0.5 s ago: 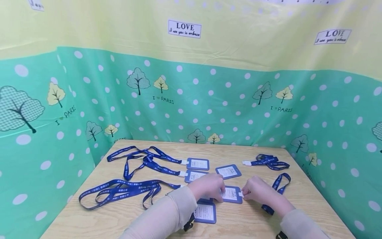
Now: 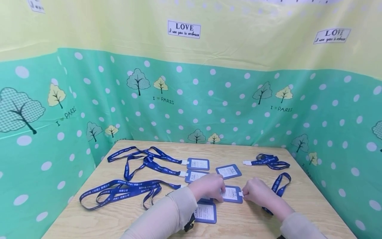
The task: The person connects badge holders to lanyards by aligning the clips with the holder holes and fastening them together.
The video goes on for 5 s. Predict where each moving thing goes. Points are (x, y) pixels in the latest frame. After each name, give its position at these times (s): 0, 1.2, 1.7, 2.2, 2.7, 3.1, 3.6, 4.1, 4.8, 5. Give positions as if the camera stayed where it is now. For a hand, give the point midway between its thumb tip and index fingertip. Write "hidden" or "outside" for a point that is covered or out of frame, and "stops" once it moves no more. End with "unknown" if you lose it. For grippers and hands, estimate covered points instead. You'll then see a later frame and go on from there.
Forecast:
blue lanyard with white clip: (275, 189) (275, 188) (259, 192) stops
left hand: (223, 200) (223, 199) (229, 187) (230, 165) (231, 151) (230, 148) (228, 152) (226, 162) (225, 169) (226, 170)
right hand: (242, 201) (242, 200) (244, 180) (250, 155) (253, 135) (256, 131) (253, 139) (247, 154) (246, 168) (247, 168)

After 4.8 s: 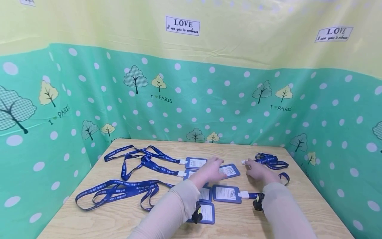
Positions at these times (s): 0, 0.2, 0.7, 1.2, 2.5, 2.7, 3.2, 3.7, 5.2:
blue lanyard with white clip: (269, 161) (269, 161) (271, 164) (274, 168) (274, 171) (274, 170) stops
left hand: (224, 169) (225, 170) (228, 173) (231, 176) (228, 182) (227, 180) (228, 168) (228, 167) (219, 179)
right hand: (245, 168) (246, 168) (248, 170) (248, 173) (247, 181) stops

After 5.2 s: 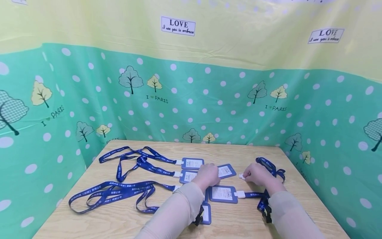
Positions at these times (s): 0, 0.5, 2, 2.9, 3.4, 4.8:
blue badge holder: (223, 171) (223, 172) (220, 178) stops

